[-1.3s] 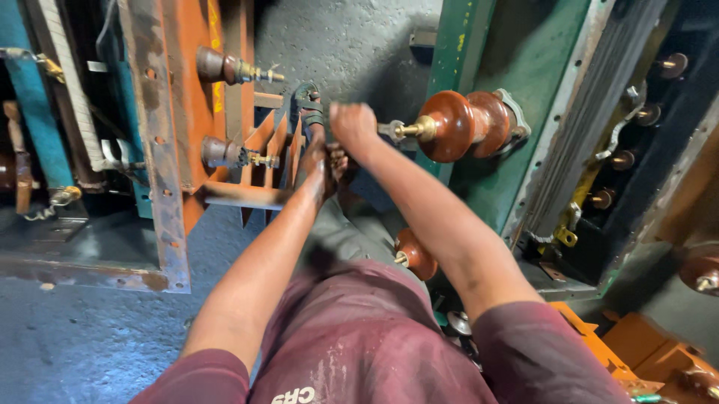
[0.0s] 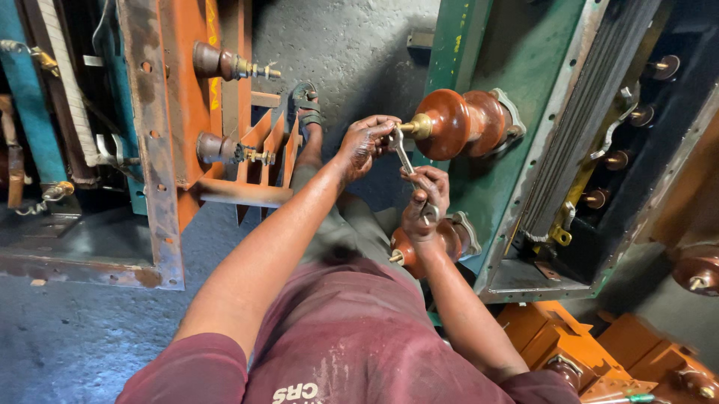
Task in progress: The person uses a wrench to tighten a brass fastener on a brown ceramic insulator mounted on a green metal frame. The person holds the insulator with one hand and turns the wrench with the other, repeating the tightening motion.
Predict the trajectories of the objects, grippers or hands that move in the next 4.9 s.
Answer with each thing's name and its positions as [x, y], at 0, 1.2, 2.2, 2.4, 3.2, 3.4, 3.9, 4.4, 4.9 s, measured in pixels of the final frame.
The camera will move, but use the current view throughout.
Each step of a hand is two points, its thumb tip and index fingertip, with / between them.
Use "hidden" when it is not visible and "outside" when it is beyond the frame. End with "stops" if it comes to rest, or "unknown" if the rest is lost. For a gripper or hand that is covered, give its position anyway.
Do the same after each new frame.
silver open-end wrench: [412, 174] [374, 136] [378, 129] [380, 149] [486, 130] [461, 106] [462, 101] [458, 98] [457, 96]
left hand: [390, 122]/[398, 121] [354, 156]/[358, 162] [359, 141]/[375, 157] [356, 154]/[369, 170] [399, 112]/[394, 137] [398, 107]/[393, 132] [401, 105]/[388, 127] [404, 108]/[386, 127] [398, 102]/[385, 134]
right hand: [422, 196]/[413, 175] [334, 149]/[331, 136] [320, 135]/[321, 120] [350, 194]/[349, 180] [478, 123]/[487, 125] [463, 99]/[470, 101] [460, 89]/[464, 104] [456, 94]/[464, 99] [453, 94]/[460, 100]

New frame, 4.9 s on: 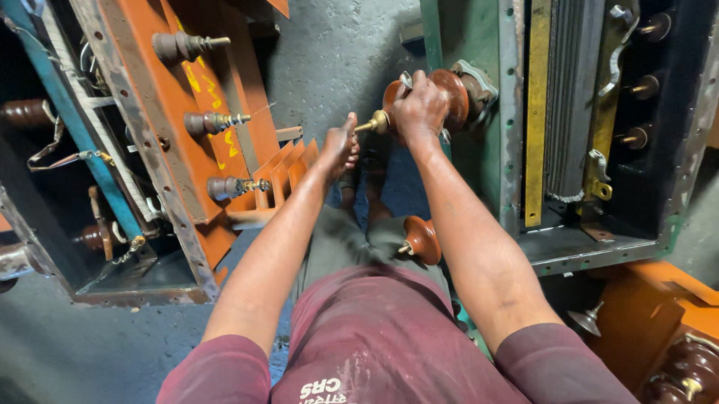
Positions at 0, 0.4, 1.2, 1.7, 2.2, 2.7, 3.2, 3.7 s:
left hand: [357, 105]/[355, 137] [337, 88]/[339, 120] [369, 65]/[385, 89] [377, 120]/[367, 122] [367, 123]/[364, 137] [364, 120]/[365, 128] [363, 114]/[367, 125] [366, 114]/[368, 121]

